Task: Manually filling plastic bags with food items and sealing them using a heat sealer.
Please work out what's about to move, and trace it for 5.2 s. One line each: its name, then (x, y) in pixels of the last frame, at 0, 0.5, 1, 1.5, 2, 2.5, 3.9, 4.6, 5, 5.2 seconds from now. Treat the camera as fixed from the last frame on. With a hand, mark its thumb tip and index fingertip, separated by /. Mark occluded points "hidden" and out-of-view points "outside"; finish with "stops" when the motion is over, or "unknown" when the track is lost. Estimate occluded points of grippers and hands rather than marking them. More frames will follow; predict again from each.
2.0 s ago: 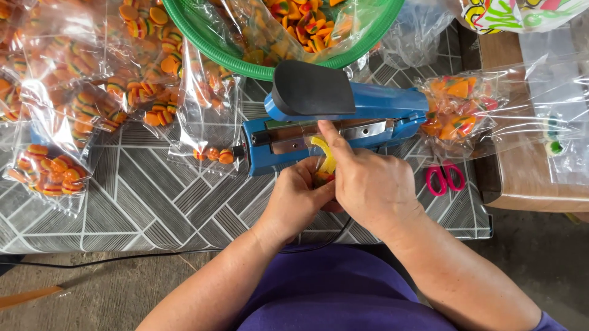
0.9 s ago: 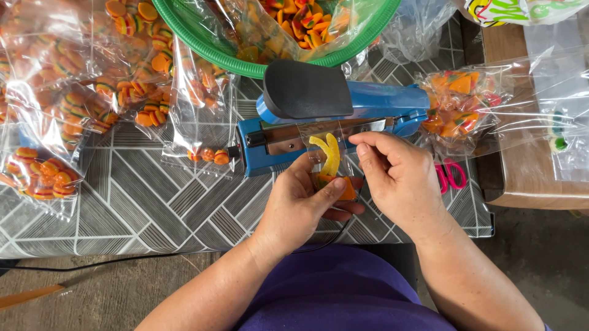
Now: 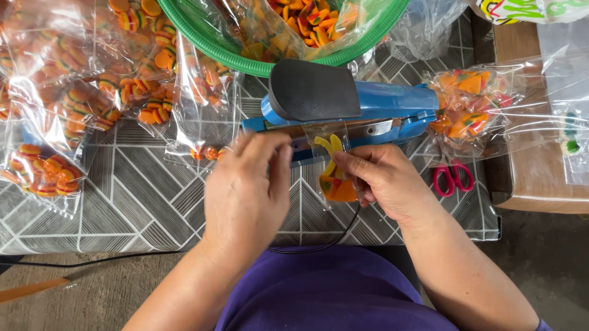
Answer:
narrow clear bag with yellow and orange gummies: (333, 160) (333, 161) (333, 162) (341, 159) (328, 167) (320, 183) (317, 180) (323, 183) (328, 166) (328, 166)
left hand: (289, 151)/(287, 152) (284, 124)/(290, 103) (295, 118)/(298, 112) (302, 110)/(310, 117) (329, 185)/(327, 180) (324, 195)/(325, 192) (322, 194)/(314, 178) (329, 194)/(319, 170) stops
right hand: (335, 155)/(344, 179) (338, 154)/(337, 174) (338, 154)/(340, 176) (354, 151)/(346, 171) (337, 168)/(334, 188) (313, 187)/(307, 149) (304, 153)/(305, 122) (318, 155)/(307, 138) (372, 45)/(364, 75) (341, 64)/(386, 105)

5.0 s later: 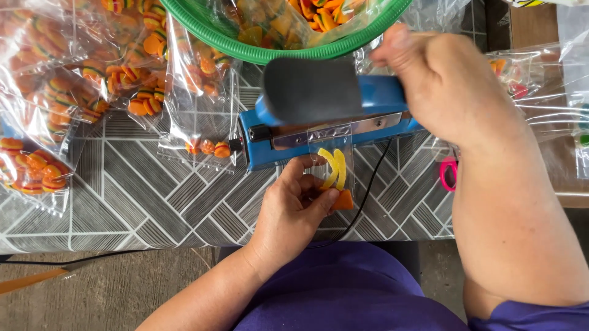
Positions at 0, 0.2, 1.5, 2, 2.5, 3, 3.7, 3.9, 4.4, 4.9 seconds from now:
blue heat sealer with black handle pad: (341, 114) (335, 119) (336, 120) (334, 122) (332, 122) (331, 122) (330, 122) (330, 123) (337, 121) (344, 113)
right hand: (386, 33)/(374, 65) (350, 54)/(398, 99) (348, 60)/(395, 102) (338, 65)/(388, 107) (340, 65)/(390, 113) (341, 66)/(386, 112) (342, 65)/(385, 112) (343, 66)/(381, 109) (359, 51)/(371, 100) (370, 162)/(354, 131)

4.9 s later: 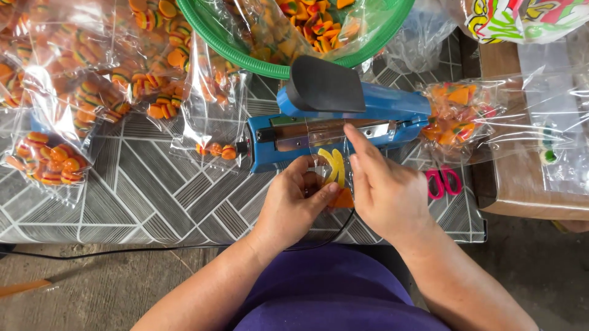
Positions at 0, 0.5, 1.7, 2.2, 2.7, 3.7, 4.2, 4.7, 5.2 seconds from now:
narrow clear bag with yellow and orange gummies: (332, 162) (325, 161) (336, 162) (341, 162) (340, 160) (334, 172) (327, 193) (329, 192) (326, 185)
left hand: (334, 187)/(328, 165) (333, 186)/(329, 165) (337, 187)/(332, 167) (343, 185)/(326, 135) (342, 186)/(324, 130) (333, 180)/(324, 154) (302, 150)/(309, 148) (325, 157)/(334, 155) (325, 153)/(335, 141)
right hand: (360, 157)/(348, 129) (341, 159)/(328, 122) (371, 154)/(361, 121) (359, 143)/(357, 169) (350, 141)/(341, 160) (343, 168)/(333, 169) (336, 200)/(331, 209) (411, 129)/(411, 117) (312, 46)/outside

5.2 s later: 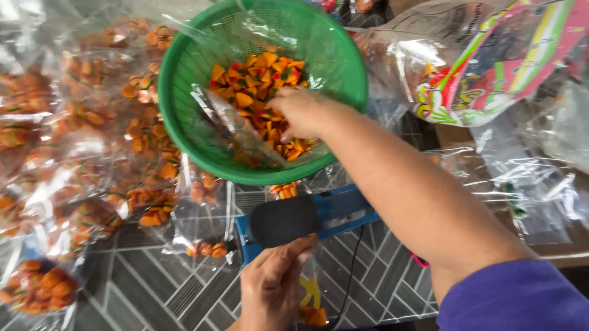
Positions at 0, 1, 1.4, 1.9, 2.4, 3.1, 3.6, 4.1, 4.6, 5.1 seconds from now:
narrow clear bag with yellow and orange gummies: (309, 285) (318, 297) (317, 296) (318, 304) (323, 301) (327, 296) (330, 292) (323, 298) (324, 306) (341, 300)
small bunch of orange triangular gummies: hidden (305, 106) (354, 193) (347, 258) (340, 262) (335, 267) (332, 264) (322, 252) (332, 269) (343, 286)
left hand: (305, 251)/(312, 239) (325, 260)/(328, 238) (325, 261)/(328, 238) (330, 262)/(327, 235) (342, 265)/(327, 239) (336, 274)/(314, 245) (337, 270)/(314, 237) (332, 256)/(311, 230) (343, 283)/(336, 264) (356, 312)/(352, 274)
right hand: (285, 144)/(269, 103) (303, 107)/(297, 99) (352, 194)/(337, 181) (352, 257)/(341, 258) (350, 264)/(337, 259) (343, 266)/(342, 271) (335, 259)/(339, 263) (327, 269)/(324, 248) (333, 298)/(337, 264) (343, 274)/(339, 266)

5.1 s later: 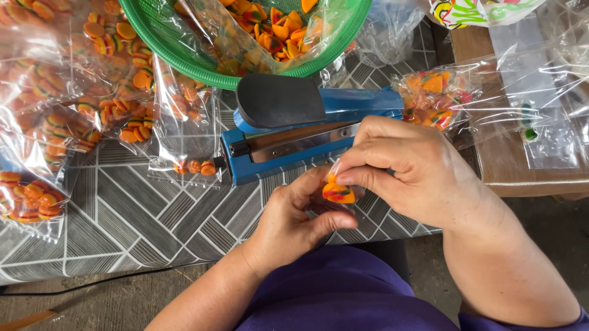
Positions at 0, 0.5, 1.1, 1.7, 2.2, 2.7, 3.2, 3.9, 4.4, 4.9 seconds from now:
narrow clear bag with yellow and orange gummies: (335, 204) (309, 213) (313, 201) (299, 213) (312, 194) stops
blue heat sealer with black handle pad: (313, 124) (313, 124) (313, 124) (313, 124) (313, 124) (306, 127) (305, 131) (305, 135) stops
small bunch of orange triangular gummies: (338, 190) (327, 186) (315, 181) (293, 170) (303, 163) stops
left hand: (351, 216)/(348, 182) (318, 176)/(322, 170) (321, 190)/(313, 179) (309, 176)/(296, 190) (312, 176)/(319, 181) (310, 173)/(319, 175) (310, 172)/(318, 173) (323, 189)/(323, 181) stops
right hand: (338, 176)/(334, 168) (330, 173)/(331, 172) (330, 150)/(328, 145) (294, 211)/(281, 145) (359, 179)/(350, 157) (316, 63)/(310, 102) (296, 84)/(337, 118) (292, 87)/(345, 123) (292, 88)/(341, 121) (294, 89)/(338, 121)

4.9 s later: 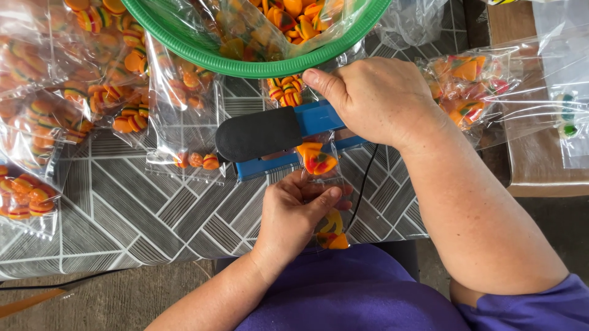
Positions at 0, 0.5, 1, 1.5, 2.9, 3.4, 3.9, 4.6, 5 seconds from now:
blue heat sealer with black handle pad: (319, 129) (320, 128) (331, 128) (329, 115) stops
pink-handled scissors: (449, 169) (449, 169) (449, 169) (449, 169) (394, 187) (386, 186) (377, 186) (363, 189) (359, 190)
left hand: (339, 190)/(337, 180) (340, 192)/(335, 177) (341, 197)/(332, 173) (335, 208)/(326, 177) (326, 231)/(334, 202) stops
right hand: (308, 75)/(357, 112) (306, 74)/(360, 110) (341, 54)/(340, 82) (491, 154)/(490, 145) (402, 194)/(374, 181) (390, 195)/(364, 184) (385, 198)/(356, 185) (367, 195)/(345, 187) (364, 195)/(340, 189)

